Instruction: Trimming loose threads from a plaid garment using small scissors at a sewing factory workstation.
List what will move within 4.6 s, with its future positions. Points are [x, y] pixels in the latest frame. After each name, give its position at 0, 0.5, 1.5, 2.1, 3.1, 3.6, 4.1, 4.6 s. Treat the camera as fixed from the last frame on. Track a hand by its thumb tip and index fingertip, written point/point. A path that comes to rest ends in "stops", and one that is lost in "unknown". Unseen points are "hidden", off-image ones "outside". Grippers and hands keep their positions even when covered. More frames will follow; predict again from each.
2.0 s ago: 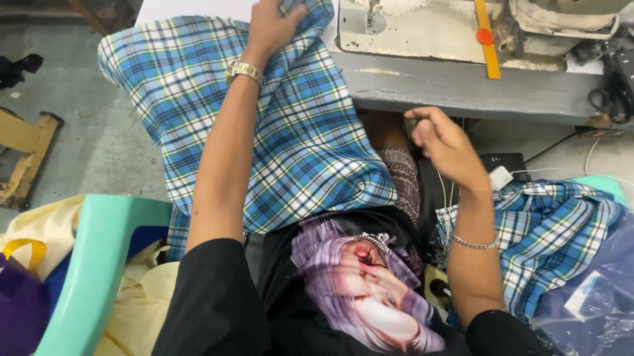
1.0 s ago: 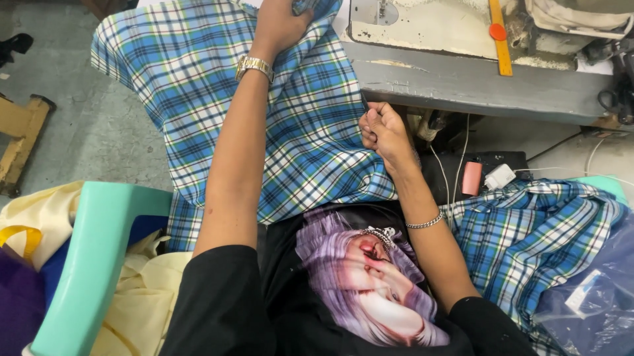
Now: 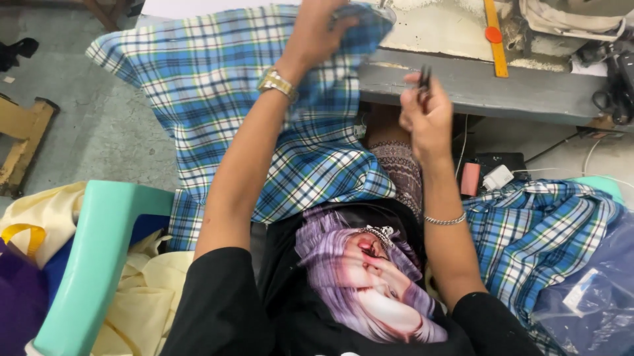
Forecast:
blue plaid garment: [277, 124] [265, 107] [270, 128] stops
small thread snips: [424, 84] [443, 66] hidden hidden [383, 98] [390, 102] [384, 102] [395, 97]
left hand: [366, 22]/[357, 24] [407, 60]/[399, 62] [390, 55]/[391, 50] [387, 54]/[389, 47] [381, 55]/[382, 53] stops
right hand: [405, 90]/[405, 81] [416, 70]/[425, 76] [379, 62]/[378, 64] [380, 73]/[374, 76] [360, 94]/[369, 89] [368, 90]/[384, 72] [364, 94]/[377, 82] [387, 91]/[389, 82]

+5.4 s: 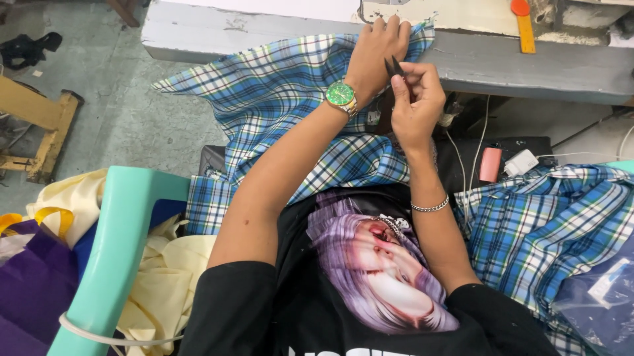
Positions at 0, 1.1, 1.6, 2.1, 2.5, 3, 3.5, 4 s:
small thread snips: [398, 74] [404, 64] [420, 66] [433, 49] [410, 57] [399, 64] [402, 49] [400, 29]
left hand: [398, 36]/[397, 39] [400, 40]/[400, 36] [402, 41]/[408, 28] [400, 39]/[416, 16] [399, 43]/[408, 28] [393, 43]/[402, 35] [407, 47]/[398, 46] [399, 40]/[395, 42]
right hand: [397, 73]/[401, 69] [405, 63]/[409, 69] [418, 52]/[417, 34] [426, 46]/[431, 43] [405, 56]/[409, 56] [393, 66]/[397, 63] [400, 49]/[399, 49] [395, 29]/[396, 28]

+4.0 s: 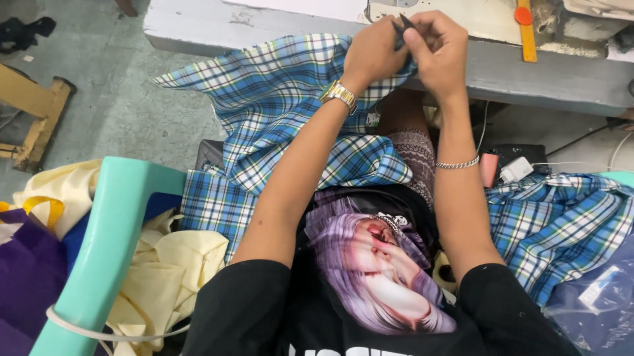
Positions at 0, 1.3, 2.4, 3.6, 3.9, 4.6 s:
small thread snips: [408, 31] [409, 42] [404, 56] [398, 66] [410, 41] [403, 52]
right hand: [403, 31]/[404, 30] [407, 39]/[410, 34] [402, 50]/[402, 49] [397, 69]/[397, 51] [407, 48]/[412, 30] [401, 57]/[403, 44]

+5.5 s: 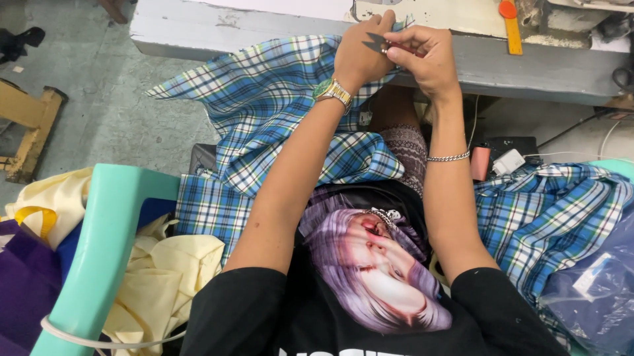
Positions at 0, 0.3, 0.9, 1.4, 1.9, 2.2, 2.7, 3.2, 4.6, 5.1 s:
small thread snips: [384, 45] [381, 63] [388, 49] [378, 66] [377, 78] [379, 75] [378, 65] [373, 80] [367, 82] [368, 86]
right hand: [386, 50]/[385, 38] [382, 67]/[381, 56] [389, 53]/[387, 41] [378, 69]/[378, 60] [380, 82]/[378, 71] [380, 79]/[377, 67] [378, 68]/[378, 58] [381, 88]/[376, 77] [369, 89]/[367, 77] [368, 95]/[366, 84]

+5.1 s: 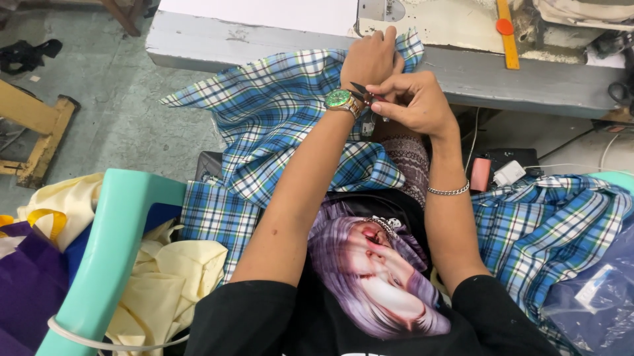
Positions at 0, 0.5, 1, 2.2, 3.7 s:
right hand: [370, 106]/[368, 95] [371, 107]/[368, 97] [375, 91]/[379, 92] [369, 99]/[365, 89] [372, 95]/[366, 85]

